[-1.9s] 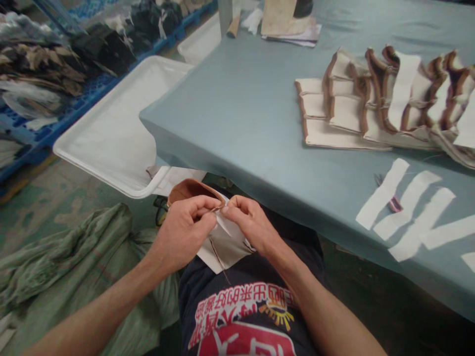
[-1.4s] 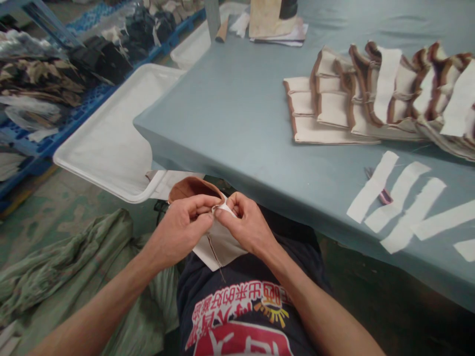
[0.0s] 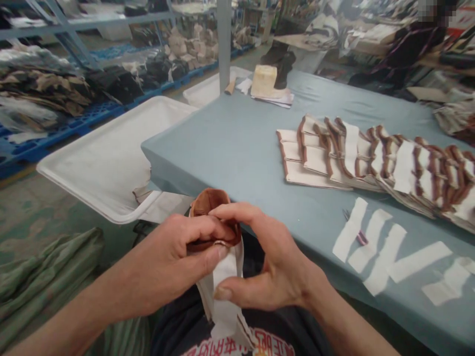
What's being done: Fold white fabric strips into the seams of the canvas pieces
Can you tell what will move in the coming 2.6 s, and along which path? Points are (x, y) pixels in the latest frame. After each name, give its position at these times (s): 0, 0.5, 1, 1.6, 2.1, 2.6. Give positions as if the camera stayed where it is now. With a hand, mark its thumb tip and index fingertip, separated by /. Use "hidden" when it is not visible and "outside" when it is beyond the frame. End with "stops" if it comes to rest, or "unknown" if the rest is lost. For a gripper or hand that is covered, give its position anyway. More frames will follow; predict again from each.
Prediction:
cream canvas piece with brown lining: (219, 262) (232, 262) (228, 262) (231, 263) (237, 266) (237, 268)
white fabric strip: (226, 289) (222, 287) (221, 286) (238, 285) (245, 293) (245, 295)
left hand: (221, 248)/(233, 258) (229, 244)/(230, 248) (229, 246)/(231, 254) (229, 249)/(238, 258) (227, 255)/(239, 259) (246, 253)/(227, 263)
right hand: (209, 286)/(216, 222) (225, 262)/(243, 257) (219, 252)/(244, 256) (251, 237)/(254, 264) (249, 259)/(263, 273) (255, 264)/(259, 278)

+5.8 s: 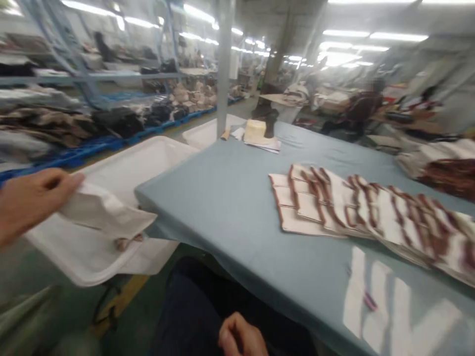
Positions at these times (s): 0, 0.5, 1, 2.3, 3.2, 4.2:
cream canvas piece with brown lining: (288, 210) (288, 210) (290, 185) outside outside (263, 351)

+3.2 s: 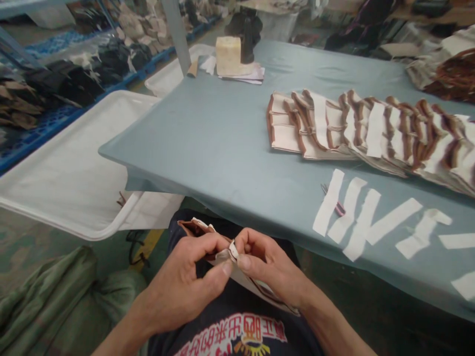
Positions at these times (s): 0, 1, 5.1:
cream canvas piece with brown lining: (234, 262) (226, 256) hidden
white fabric strip: (321, 120) (321, 120) (247, 140)
right hand: (239, 258)/(241, 261) (236, 251)/(234, 260) (252, 131)/(257, 147)

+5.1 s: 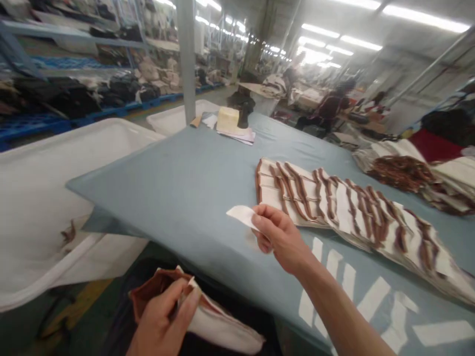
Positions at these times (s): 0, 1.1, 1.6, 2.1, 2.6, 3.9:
white fabric strip: (243, 216) outside outside outside outside outside
right hand: (250, 214)/(252, 222) outside outside outside outside outside

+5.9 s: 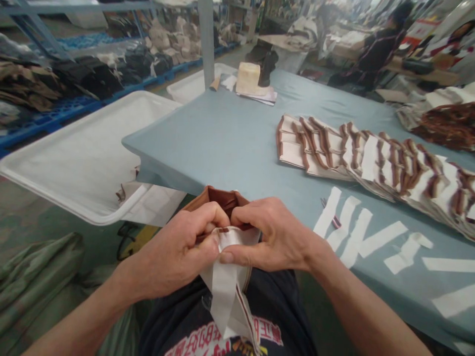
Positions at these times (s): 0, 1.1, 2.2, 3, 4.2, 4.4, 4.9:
cream canvas piece with brown lining: (230, 259) (224, 258) (231, 263) (221, 267) (247, 266) (243, 262) (210, 263)
white fabric strip: (224, 282) (218, 268) (227, 280) (217, 285) (230, 285) (230, 289) (167, 291)
left hand: (216, 238)/(222, 242) (207, 239)/(225, 244) (206, 238)/(213, 236) (210, 248)/(190, 258) (249, 247)/(219, 256) (238, 257)/(218, 262) (183, 233)/(148, 255)
right hand: (214, 249)/(243, 241) (226, 239)/(228, 247) (226, 233)/(235, 252) (231, 246)/(232, 260) (250, 249)/(250, 265) (245, 248)/(249, 263) (244, 229)/(247, 239)

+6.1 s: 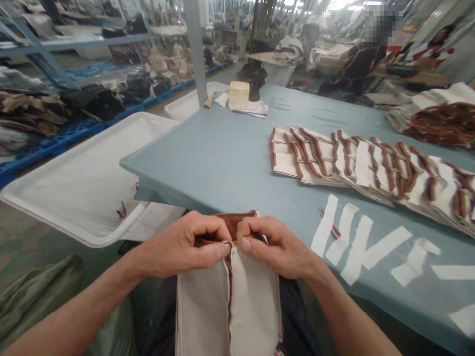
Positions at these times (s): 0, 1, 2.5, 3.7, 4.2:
cream canvas piece with brown lining: (229, 292) (219, 273) (218, 283) (236, 296) (235, 291)
left hand: (223, 247)/(219, 258) (212, 231)/(215, 243) (226, 287)/(197, 290) (232, 257)/(223, 269) (220, 252)/(212, 259)
right hand: (236, 245)/(252, 253) (230, 241)/(236, 245) (249, 265)/(247, 271) (244, 255)/(242, 260) (238, 255)/(236, 255)

